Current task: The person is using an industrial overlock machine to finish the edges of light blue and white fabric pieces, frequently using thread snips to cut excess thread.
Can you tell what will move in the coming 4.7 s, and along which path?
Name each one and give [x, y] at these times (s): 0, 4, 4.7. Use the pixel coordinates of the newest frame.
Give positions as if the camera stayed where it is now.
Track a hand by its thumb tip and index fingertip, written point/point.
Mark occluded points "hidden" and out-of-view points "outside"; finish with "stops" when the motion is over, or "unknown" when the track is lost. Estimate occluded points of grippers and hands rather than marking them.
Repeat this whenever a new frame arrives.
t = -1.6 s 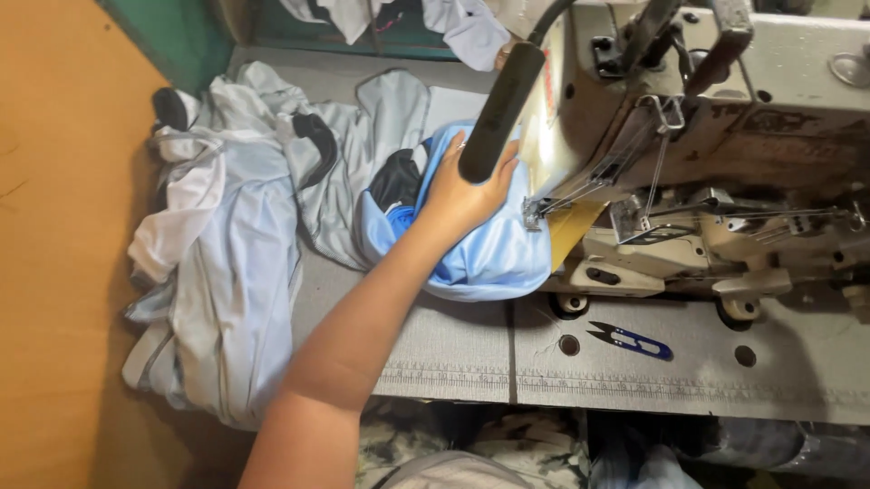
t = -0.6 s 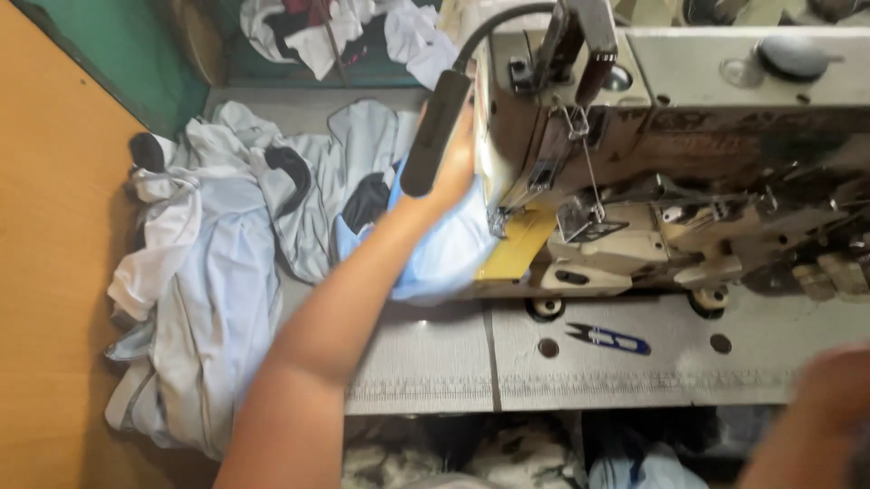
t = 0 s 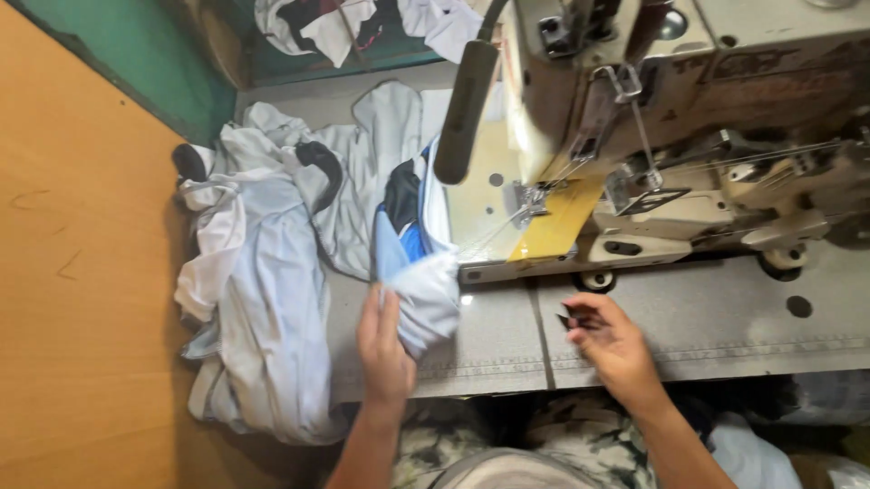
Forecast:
blue thread snips: [582, 321] [662, 293] [662, 293]
light blue and white jersey: [272, 285] [348, 272] [383, 249]
left hand: [394, 291]/[405, 289] [276, 13]/outside [473, 371]/[458, 366]
right hand: [572, 327]/[567, 306] [475, 355]/[474, 352] [539, 369]/[546, 365]

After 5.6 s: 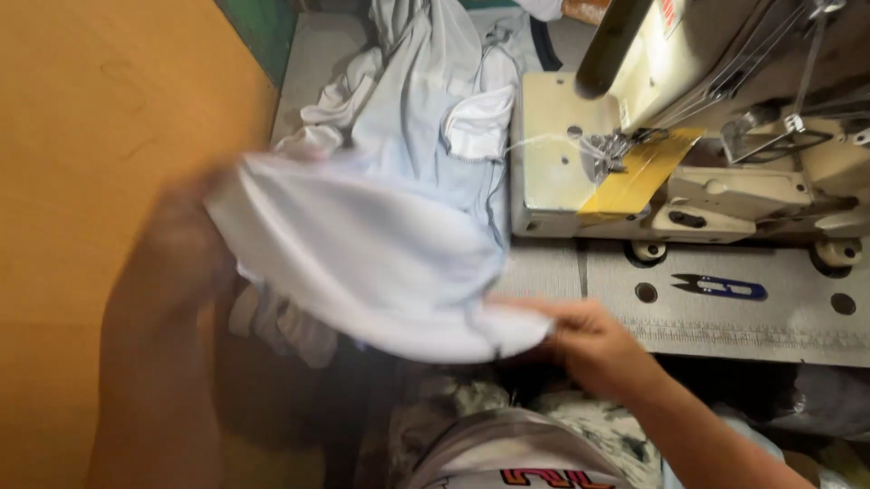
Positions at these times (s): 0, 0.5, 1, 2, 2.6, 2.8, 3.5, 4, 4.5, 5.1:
light blue and white jersey: [394, 217] [403, 205] [409, 208] [412, 196] [436, 211] [433, 211] [467, 179] [487, 164] [479, 164] [489, 158]
left hand: [264, 189]/[293, 162] [314, 329]/[335, 287] [499, 311]/[514, 288] [449, 309]/[448, 310] [444, 348]/[449, 341] [454, 357]/[456, 340] [586, 177]/[584, 179] [599, 110]/[591, 110] [578, 109]/[580, 91] [558, 310]/[549, 290]
right hand: [528, 334]/[497, 309] [566, 324]/[556, 305] [536, 363]/[528, 324] [549, 298]/[550, 289] [544, 314]/[538, 308] [543, 322]/[536, 308] [568, 336]/[565, 328] [608, 239]/[626, 225] [602, 242]/[607, 233] [628, 234]/[615, 222]

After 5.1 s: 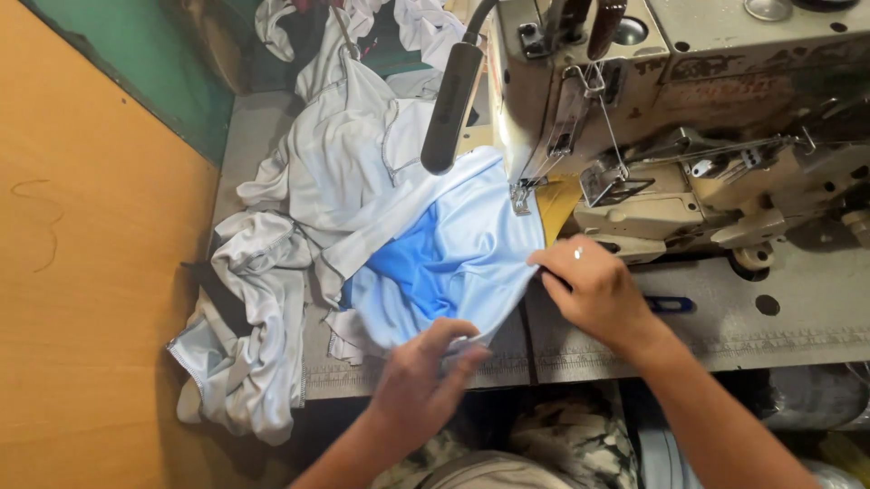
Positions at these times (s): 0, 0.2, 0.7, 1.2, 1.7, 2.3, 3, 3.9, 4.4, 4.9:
light blue and white jersey: [401, 217] [394, 188] [385, 169] [411, 210] [413, 226] [423, 234] [409, 229] [360, 186] [413, 238] [417, 229]
left hand: [482, 357]/[472, 338] [412, 230]/[424, 223] [452, 224]/[492, 218] [503, 426]/[538, 409] [499, 210]/[501, 184] [476, 149]/[481, 102] [427, 330]/[417, 340] [449, 306]/[519, 254] [478, 204]/[485, 206] [483, 175]/[492, 172]
right hand: [548, 269]/[532, 260] [535, 251]/[532, 249] [536, 242]/[513, 235] [517, 387]/[503, 367] [546, 376]/[519, 366] [532, 281]/[518, 274] [547, 274]/[533, 274] [517, 273]/[508, 240] [531, 416]/[516, 406] [544, 360]/[523, 353]

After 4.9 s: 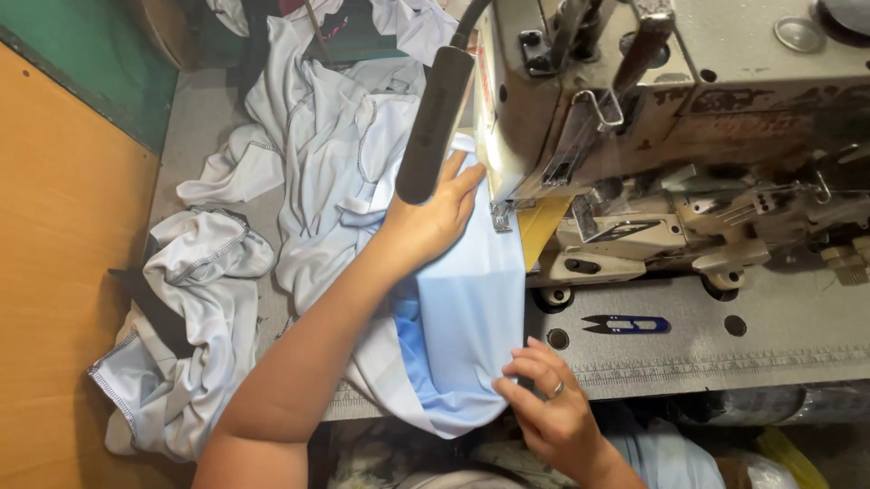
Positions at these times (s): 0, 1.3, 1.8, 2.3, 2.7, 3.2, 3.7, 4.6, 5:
light blue and white jersey: [387, 244] [364, 224] [329, 204] [389, 261] [385, 248] [386, 243] [386, 235] [355, 220] [360, 236]
left hand: [462, 187]/[471, 184] [331, 296]/[320, 320] [476, 341]/[502, 372] outside/[496, 462] [480, 244]/[478, 191] [466, 182]/[482, 157] [502, 361]/[491, 331] [410, 354]/[454, 335] [527, 401]/[499, 421]
right hand: [520, 390]/[498, 382] [515, 288]/[494, 290] [530, 287]/[523, 280] [486, 479]/[481, 463] [522, 431]/[492, 419] [516, 342]/[497, 333] [519, 275]/[506, 280] [509, 284]/[479, 283] [516, 348]/[501, 315]

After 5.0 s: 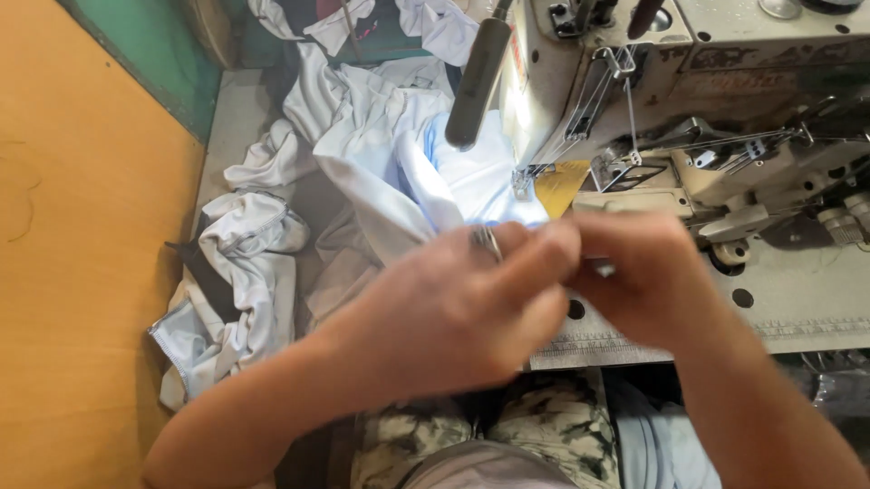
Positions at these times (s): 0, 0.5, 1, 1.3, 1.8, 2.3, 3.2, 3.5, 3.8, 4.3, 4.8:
light blue and white jersey: [408, 170] [412, 200] [410, 194] [411, 198] [397, 173] [399, 162] [398, 150] [415, 164] [417, 202] [414, 199] [407, 193]
left hand: [550, 293]/[527, 309] [499, 221]/[503, 190] [494, 183]/[506, 157] [483, 131]/[468, 97] [393, 219]/[411, 202] [435, 222]/[443, 195] [514, 234]/[549, 238] [553, 277]/[558, 296] [505, 346]/[517, 327] [502, 202]/[497, 163] [483, 154]/[488, 133]
right hand: [536, 276]/[524, 246] [536, 381]/[515, 375] [542, 308]/[519, 301] [537, 255]/[521, 255] [532, 240]/[523, 235] [530, 240]/[516, 237] [534, 231]/[519, 237] [553, 256]/[536, 201] [531, 364]/[504, 354] [547, 344]/[518, 333] [529, 272]/[514, 265]

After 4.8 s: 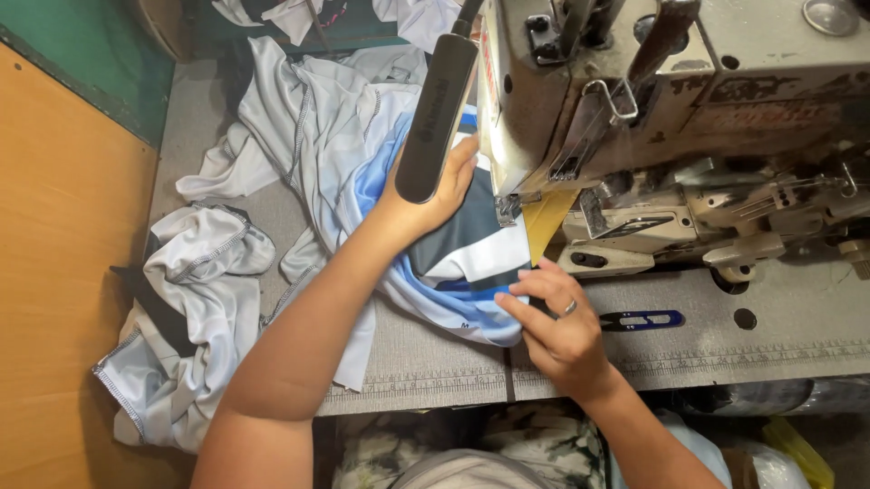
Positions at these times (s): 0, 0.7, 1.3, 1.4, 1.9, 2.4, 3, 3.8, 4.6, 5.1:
light blue and white jersey: [381, 211] [371, 210] [329, 209] [332, 221] [389, 231] [387, 222] [376, 201] [352, 217] [365, 280] [390, 234]
left hand: [469, 161]/[474, 138] [416, 371]/[393, 299] [474, 360]/[526, 350] [487, 366]/[519, 375] [488, 320]/[492, 314] [487, 233]/[477, 174] [467, 148]/[478, 121] [293, 262]/[289, 232] outside [490, 253]/[483, 200]
right hand: [516, 306]/[500, 299] [536, 284]/[512, 283] [543, 282]/[510, 275] [530, 300]/[518, 280] [513, 449]/[491, 436] [537, 406]/[502, 392] [520, 306]/[504, 296] [522, 283]/[513, 277] [511, 453]/[492, 435] [529, 426]/[506, 415]

